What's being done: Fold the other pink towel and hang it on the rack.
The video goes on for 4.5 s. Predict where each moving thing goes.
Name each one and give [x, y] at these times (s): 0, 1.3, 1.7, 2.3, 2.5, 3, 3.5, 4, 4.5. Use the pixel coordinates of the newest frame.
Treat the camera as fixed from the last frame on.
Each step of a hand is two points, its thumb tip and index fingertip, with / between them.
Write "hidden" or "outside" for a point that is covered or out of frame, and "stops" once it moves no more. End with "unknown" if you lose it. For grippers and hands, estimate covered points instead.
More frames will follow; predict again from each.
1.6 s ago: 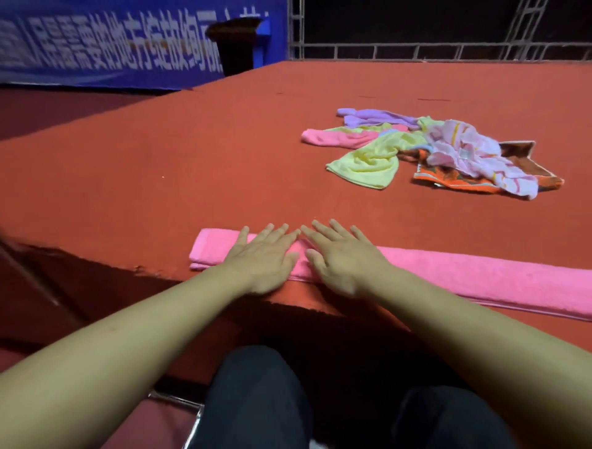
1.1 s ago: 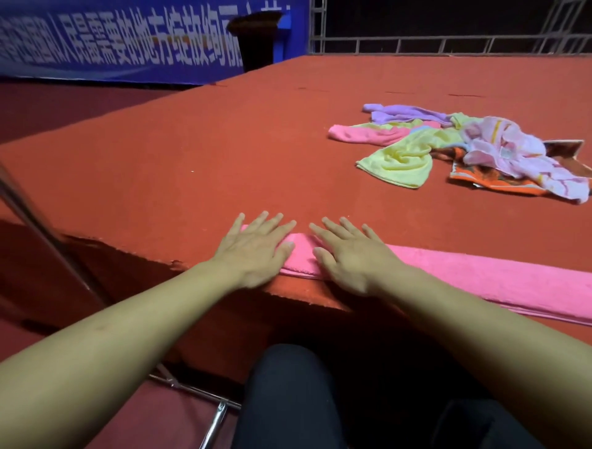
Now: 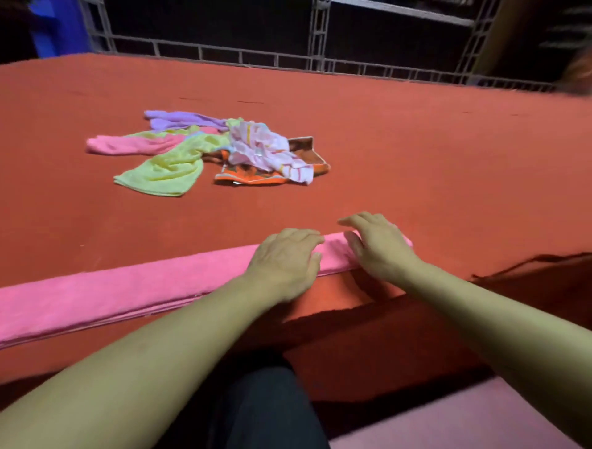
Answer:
folded pink towel: [148, 287] [197, 276] [192, 273] [207, 265] [136, 280] outside [54, 288] [90, 284] [28, 307]
left hand: [319, 252]/[326, 233] [399, 218]/[364, 194] [360, 211]/[350, 183] [171, 220]/[147, 186] [63, 254]/[38, 216] outside outside outside [131, 276]/[137, 245]
right hand: [348, 235]/[340, 223] [384, 200]/[374, 195] [360, 188]/[354, 180] [162, 185]/[155, 165] [52, 215]/[50, 195] outside outside outside [135, 279]/[142, 247]

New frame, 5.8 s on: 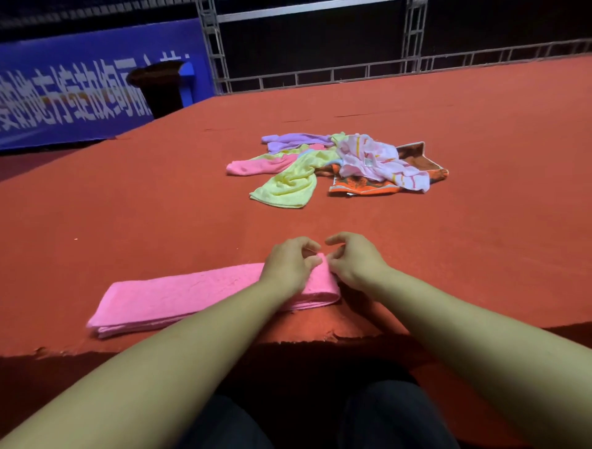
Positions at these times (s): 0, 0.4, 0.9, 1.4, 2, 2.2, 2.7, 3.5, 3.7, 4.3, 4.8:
folded pink towel: [213, 292] [234, 270] outside hidden hidden hidden hidden hidden hidden hidden hidden
left hand: [318, 259]/[319, 249] [247, 200]/[248, 184] outside unknown
right hand: [331, 261]/[326, 247] [258, 198]/[261, 179] outside unknown

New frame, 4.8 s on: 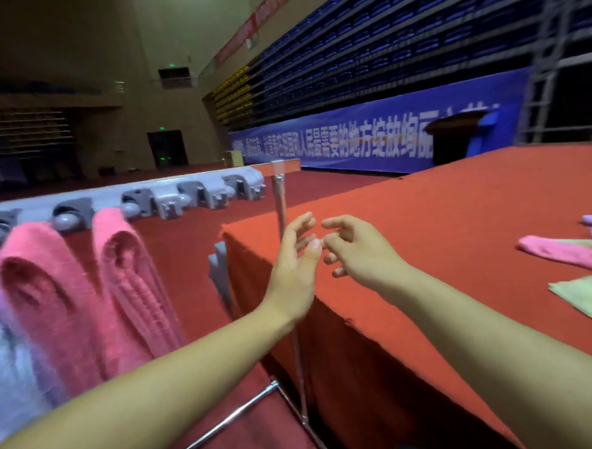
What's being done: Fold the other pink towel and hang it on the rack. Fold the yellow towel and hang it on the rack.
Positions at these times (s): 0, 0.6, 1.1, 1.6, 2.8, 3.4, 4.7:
yellow towel: [577, 293] [577, 293] [577, 293] outside outside outside [528, 305]
left hand: [321, 239]/[316, 216] outside outside [576, 312]/[587, 293] [576, 331]/[574, 309] outside [441, 261]/[438, 248]
right hand: [327, 236]/[320, 223] outside outside outside outside outside [446, 329]/[450, 309]

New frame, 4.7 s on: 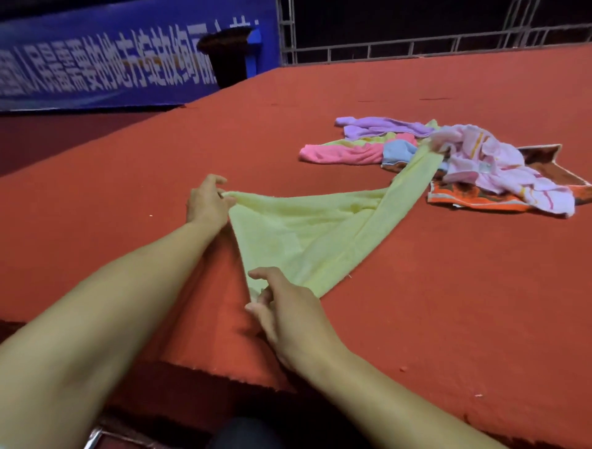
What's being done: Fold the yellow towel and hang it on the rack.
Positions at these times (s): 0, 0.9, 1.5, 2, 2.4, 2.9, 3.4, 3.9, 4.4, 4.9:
yellow towel: [319, 231] [330, 223] [374, 261] [355, 258] [391, 275] [379, 266] [421, 269] [431, 284] [441, 288] [559, 283]
left hand: [233, 198]/[225, 183] [383, 223]/[368, 205] [461, 361]/[473, 325] [450, 282]/[466, 272] [520, 283]/[517, 254] [481, 264]/[486, 246] [536, 233]/[536, 218] [498, 234]/[501, 200] [489, 219]/[489, 201] outside
right hand: [247, 299]/[245, 267] [422, 241]/[425, 219] [458, 229]/[473, 218] [526, 256]/[529, 235] outside [510, 229]/[507, 206] outside outside outside outside

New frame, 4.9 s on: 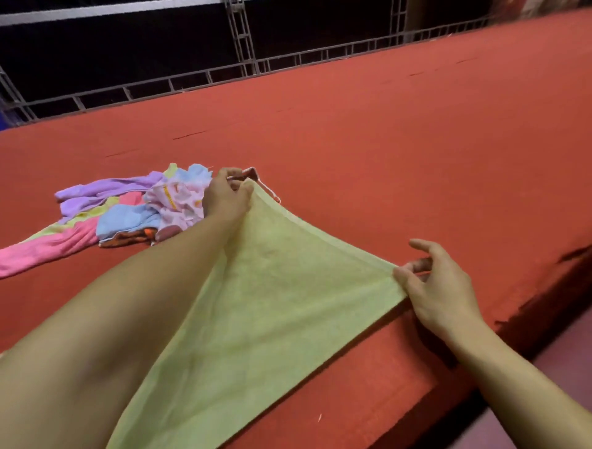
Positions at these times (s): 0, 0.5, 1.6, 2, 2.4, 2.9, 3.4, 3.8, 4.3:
yellow towel: [236, 324] [293, 305] [136, 384] [113, 406] [115, 416] [67, 448] [68, 413] [67, 409] [62, 415]
left hand: [249, 181]/[244, 172] [314, 200]/[312, 193] outside/[101, 439] outside outside outside outside outside outside
right hand: [397, 269]/[405, 239] [425, 281]/[438, 245] [197, 425]/[189, 395] outside/[115, 448] outside outside outside outside outside

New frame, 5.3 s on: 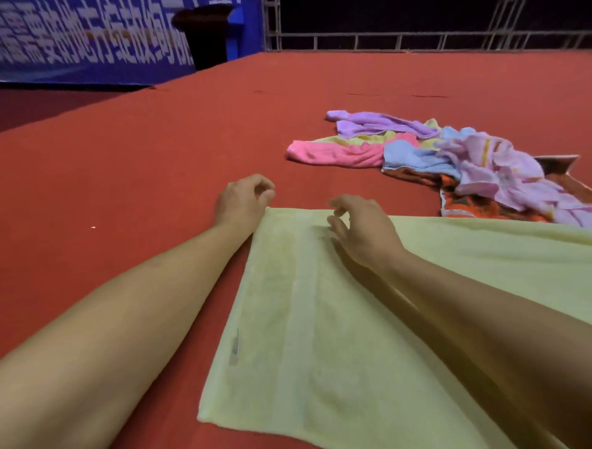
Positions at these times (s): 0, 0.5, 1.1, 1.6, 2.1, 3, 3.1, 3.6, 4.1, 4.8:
yellow towel: [416, 319] [378, 315] [379, 319] [442, 330] [501, 363] [530, 360] [530, 360] [530, 360] [531, 363] outside
left hand: [271, 192]/[274, 189] [274, 209]/[276, 195] [267, 202]/[265, 185] [244, 229]/[243, 207] [211, 371]/[200, 356] [277, 383]/[286, 371] [342, 368]/[363, 363] outside outside outside
right hand: [331, 216]/[327, 202] [317, 209]/[319, 190] [321, 207]/[322, 187] [323, 230]/[325, 194] [322, 363]/[320, 317] [385, 421]/[384, 362] [444, 413]/[449, 352] outside outside outside

